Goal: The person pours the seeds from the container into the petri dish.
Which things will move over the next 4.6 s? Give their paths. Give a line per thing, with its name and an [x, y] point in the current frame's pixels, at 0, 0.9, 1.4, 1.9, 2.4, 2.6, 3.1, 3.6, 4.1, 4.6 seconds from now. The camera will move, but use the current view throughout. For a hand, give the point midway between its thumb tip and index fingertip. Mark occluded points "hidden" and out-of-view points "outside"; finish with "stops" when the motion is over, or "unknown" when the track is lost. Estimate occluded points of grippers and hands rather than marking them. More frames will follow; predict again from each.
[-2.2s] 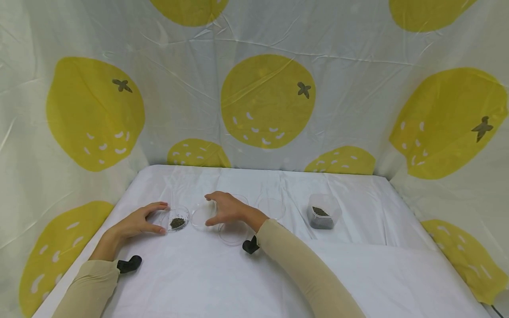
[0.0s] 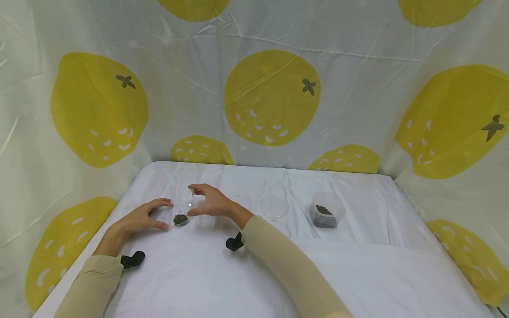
clear round petri dish lid: [195, 203] [185, 203] [181, 206] [176, 211] [173, 212] [172, 212] stops
right hand: [190, 201] [182, 201] [180, 204] [177, 209] [177, 212] [176, 213] stops

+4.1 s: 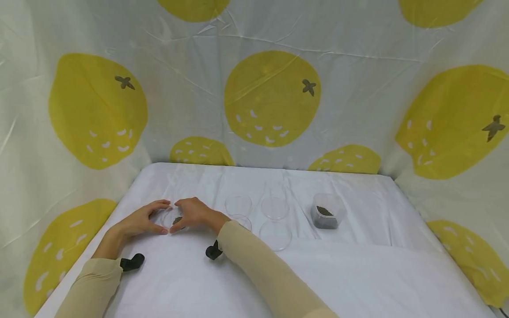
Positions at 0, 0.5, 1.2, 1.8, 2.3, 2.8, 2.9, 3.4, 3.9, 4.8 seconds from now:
left hand: [172, 220] [172, 221] [169, 218] [170, 205] [179, 197] [193, 193] [196, 193] [207, 196] [218, 202] [228, 201]
right hand: [176, 218] [175, 219] [176, 214] [185, 200] [201, 185] [218, 178] [221, 177] [238, 173] [260, 174] [298, 176]

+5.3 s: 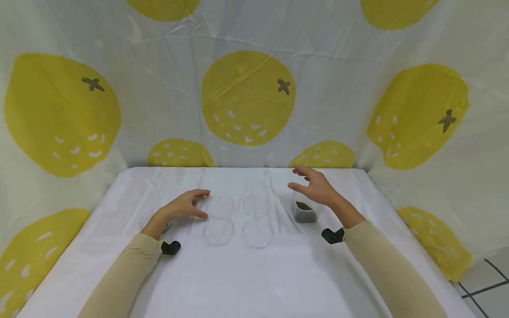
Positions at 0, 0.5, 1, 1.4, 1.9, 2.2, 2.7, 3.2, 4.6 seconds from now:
clear square container of seeds: [305, 207] [305, 207] [305, 207] [305, 207] [305, 205] [305, 205] [304, 200] [290, 193] [261, 187]
right hand: [297, 175] [313, 180] [320, 187] [318, 196] [315, 204] [315, 203] [313, 197] [298, 189] [268, 183]

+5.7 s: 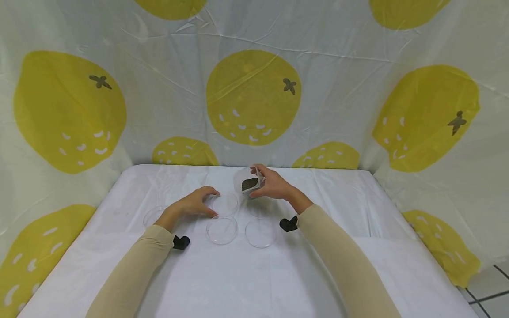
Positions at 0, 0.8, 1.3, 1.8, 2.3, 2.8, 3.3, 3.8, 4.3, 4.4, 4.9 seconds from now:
clear square container of seeds: [248, 183] [240, 184] [237, 186] [233, 188] stops
right hand: [254, 182] [247, 183] [243, 184] [240, 185] [238, 186] stops

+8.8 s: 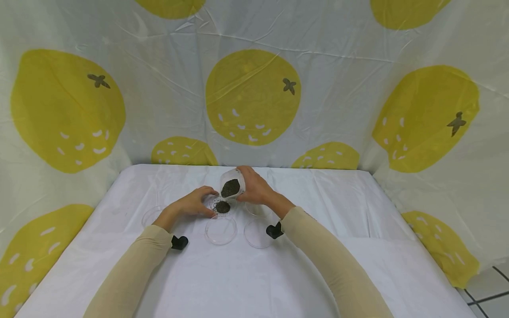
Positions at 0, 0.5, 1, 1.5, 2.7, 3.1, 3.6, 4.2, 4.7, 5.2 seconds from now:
clear square container of seeds: [232, 184] [233, 182] [233, 180] [237, 180] [257, 175] [269, 176] [285, 178] [300, 184] [306, 195] [307, 200]
right hand: [241, 183] [241, 182] [241, 182] [243, 178] [265, 172] [276, 174] [293, 175] [307, 183] [314, 194] [315, 200]

